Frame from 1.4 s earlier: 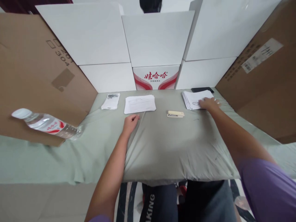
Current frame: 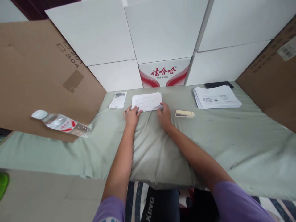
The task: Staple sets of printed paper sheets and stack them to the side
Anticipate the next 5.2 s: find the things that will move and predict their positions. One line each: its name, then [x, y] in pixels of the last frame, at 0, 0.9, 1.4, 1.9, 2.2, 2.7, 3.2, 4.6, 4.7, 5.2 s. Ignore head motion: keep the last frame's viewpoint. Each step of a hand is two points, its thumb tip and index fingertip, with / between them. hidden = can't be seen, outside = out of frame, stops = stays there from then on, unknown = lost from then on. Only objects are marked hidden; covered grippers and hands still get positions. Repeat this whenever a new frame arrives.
printed text sheet: [147, 102] [148, 101] [146, 102] [136, 103] [136, 115] [140, 99] [163, 87] [168, 87] stops
left hand: [141, 111]/[140, 108] [137, 109]/[139, 109] [132, 106]/[131, 105] [127, 111]/[128, 110] [128, 109]/[129, 111] [127, 108]/[126, 108] [133, 108]/[129, 108] [130, 109]/[129, 108] [130, 109]/[129, 108] [132, 110]/[132, 110]
right hand: [159, 109]/[159, 103] [158, 109]/[158, 104] [158, 108]/[158, 107] [156, 105]/[159, 100] [152, 114]/[148, 112] [149, 108]/[148, 107] [171, 92]/[169, 96] [174, 92]/[173, 94] stops

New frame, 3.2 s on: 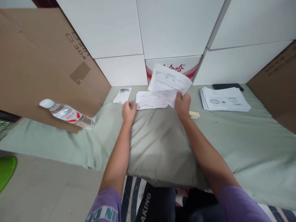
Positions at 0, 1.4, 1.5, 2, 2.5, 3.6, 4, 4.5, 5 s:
printed text sheet: [169, 84] [175, 85] [175, 86] [173, 87] [164, 97] [155, 101] [160, 105] [165, 116] [169, 114]
left hand: [137, 104]/[133, 104] [134, 105]/[133, 104] [134, 105]/[133, 104] [136, 107]/[136, 107] [136, 101]/[134, 105] [139, 104]/[138, 101] [145, 107]/[144, 101] [149, 105]/[150, 107] [154, 110]/[152, 109]
right hand: [177, 91]/[174, 94] [180, 91]/[178, 93] [180, 91]/[178, 93] [179, 92]/[177, 93] [166, 98]/[166, 96] [166, 99]/[170, 90] [173, 102]/[171, 99] [180, 116]/[177, 118] [182, 114]/[179, 115]

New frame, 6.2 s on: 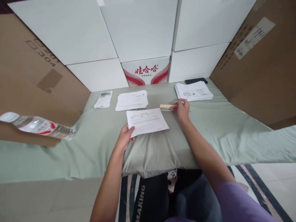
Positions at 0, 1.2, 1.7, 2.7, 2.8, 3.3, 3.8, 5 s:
printed text sheet: [148, 121] [150, 123] [150, 123] [149, 123] [150, 123] [149, 123] [148, 122] [168, 95]
left hand: [137, 126]/[136, 126] [140, 127]/[139, 127] [140, 128]/[139, 127] [140, 127]/[139, 127] [140, 127]/[139, 127] [139, 127]/[139, 127] [138, 126]/[137, 126] [134, 120]/[134, 119]
right hand: [178, 100]/[179, 100] [161, 102]/[163, 108] [162, 103]/[161, 105] [163, 103]/[162, 105] [163, 103]/[163, 105] [162, 104]/[163, 104] [167, 98]/[167, 100] [185, 98]/[186, 101]

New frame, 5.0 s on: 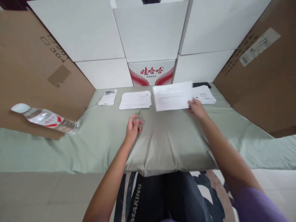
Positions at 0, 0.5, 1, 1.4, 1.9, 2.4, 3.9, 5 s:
printed text sheet: [173, 97] [203, 88] [199, 93] stops
left hand: [138, 119]/[137, 118] [140, 120]/[140, 119] [140, 120]/[141, 120] [141, 122]/[142, 121] [140, 113]/[137, 111] [144, 106]/[145, 104] [129, 103]/[122, 101] [123, 104]/[123, 104]
right hand: [188, 101]/[189, 104] [217, 92]/[217, 92] [212, 95]/[210, 96] [209, 97]/[220, 94] [148, 114]/[149, 118] [150, 112]/[150, 116] stops

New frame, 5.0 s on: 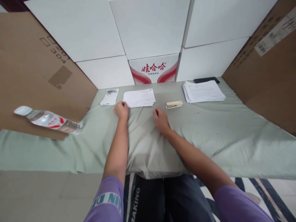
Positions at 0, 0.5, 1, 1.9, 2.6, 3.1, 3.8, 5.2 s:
printed sheet with QR code: [139, 98] [139, 98] [141, 101] [148, 110] [147, 107] [146, 108] [148, 113] [140, 113]
left hand: [125, 104]/[125, 104] [131, 104]/[126, 105] unknown
right hand: [154, 110]/[154, 115] [154, 110]/[154, 115] [154, 110]/[154, 112] [160, 105]/[161, 105] [162, 104]/[162, 104] [161, 103]/[162, 101] [183, 99]/[184, 96] [174, 102]/[172, 102]

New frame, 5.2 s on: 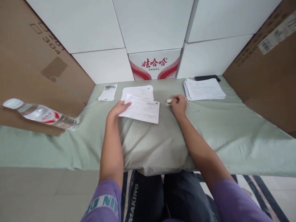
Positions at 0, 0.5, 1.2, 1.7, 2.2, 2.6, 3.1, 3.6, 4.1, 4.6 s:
printed sheet with QR code: [140, 109] [129, 102] [159, 94] [176, 97] [177, 97] [177, 97] [177, 97] [177, 97] [161, 100] [152, 103]
left hand: [134, 103]/[131, 105] [124, 99]/[125, 99] [132, 95]/[134, 96] [139, 102]/[140, 100] [140, 102]/[140, 102] [141, 103]/[140, 98] [129, 101]/[122, 99] [121, 95]/[120, 92] [125, 99]/[126, 97] [134, 103]/[133, 99]
right hand: [174, 100]/[173, 99] [154, 104]/[155, 103] [166, 97]/[166, 96] [179, 95]/[179, 92] [180, 96]/[179, 92] [179, 96]/[179, 92] [179, 96]/[179, 92] [179, 95]/[179, 92] [170, 98]/[169, 93] [161, 100]/[161, 99]

